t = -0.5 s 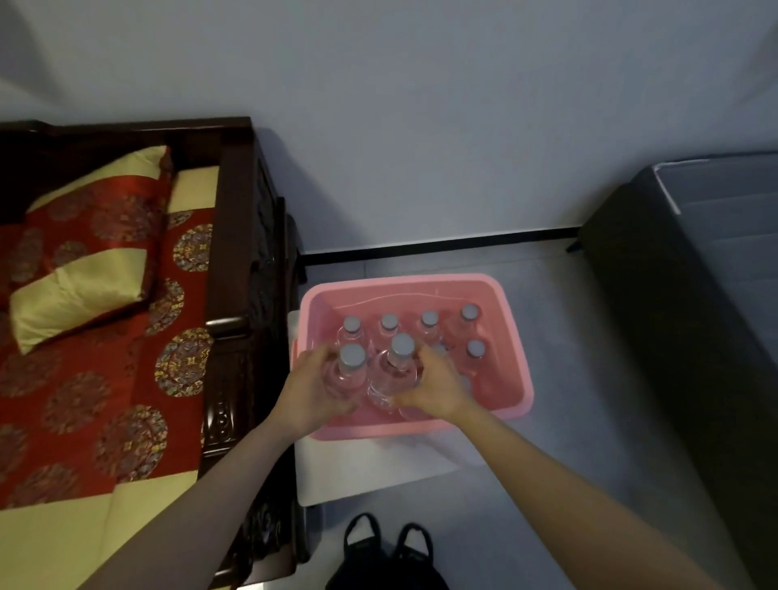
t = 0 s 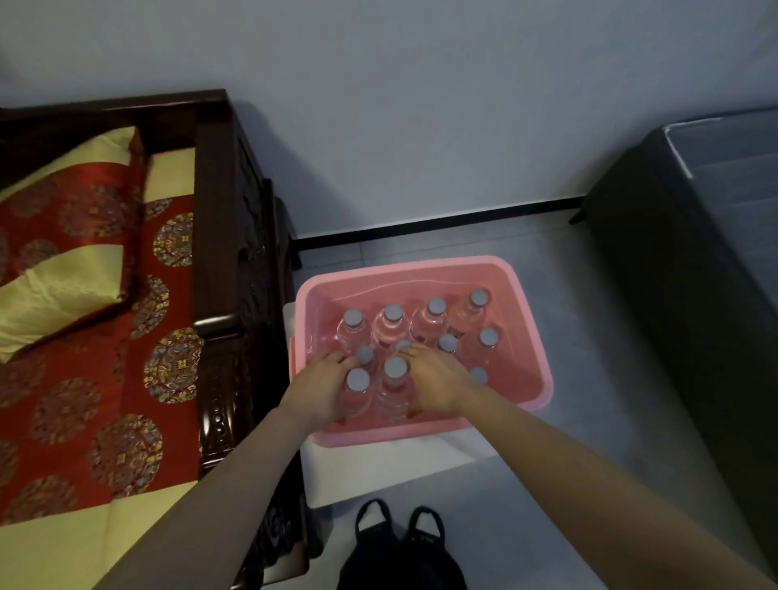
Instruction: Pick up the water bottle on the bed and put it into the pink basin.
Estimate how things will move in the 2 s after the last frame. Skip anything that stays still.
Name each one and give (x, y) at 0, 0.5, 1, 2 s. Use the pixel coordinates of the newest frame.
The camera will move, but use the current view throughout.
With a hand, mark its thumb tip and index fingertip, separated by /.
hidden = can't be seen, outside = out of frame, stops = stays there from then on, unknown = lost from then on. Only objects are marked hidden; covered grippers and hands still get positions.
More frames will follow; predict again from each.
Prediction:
left hand: (348, 421)/(362, 359) (357, 410)/(361, 382) (335, 394)/(346, 382) (343, 404)/(355, 410)
right hand: (404, 418)/(393, 361) (397, 396)/(390, 380) (396, 388)/(389, 382) (404, 393)/(392, 399)

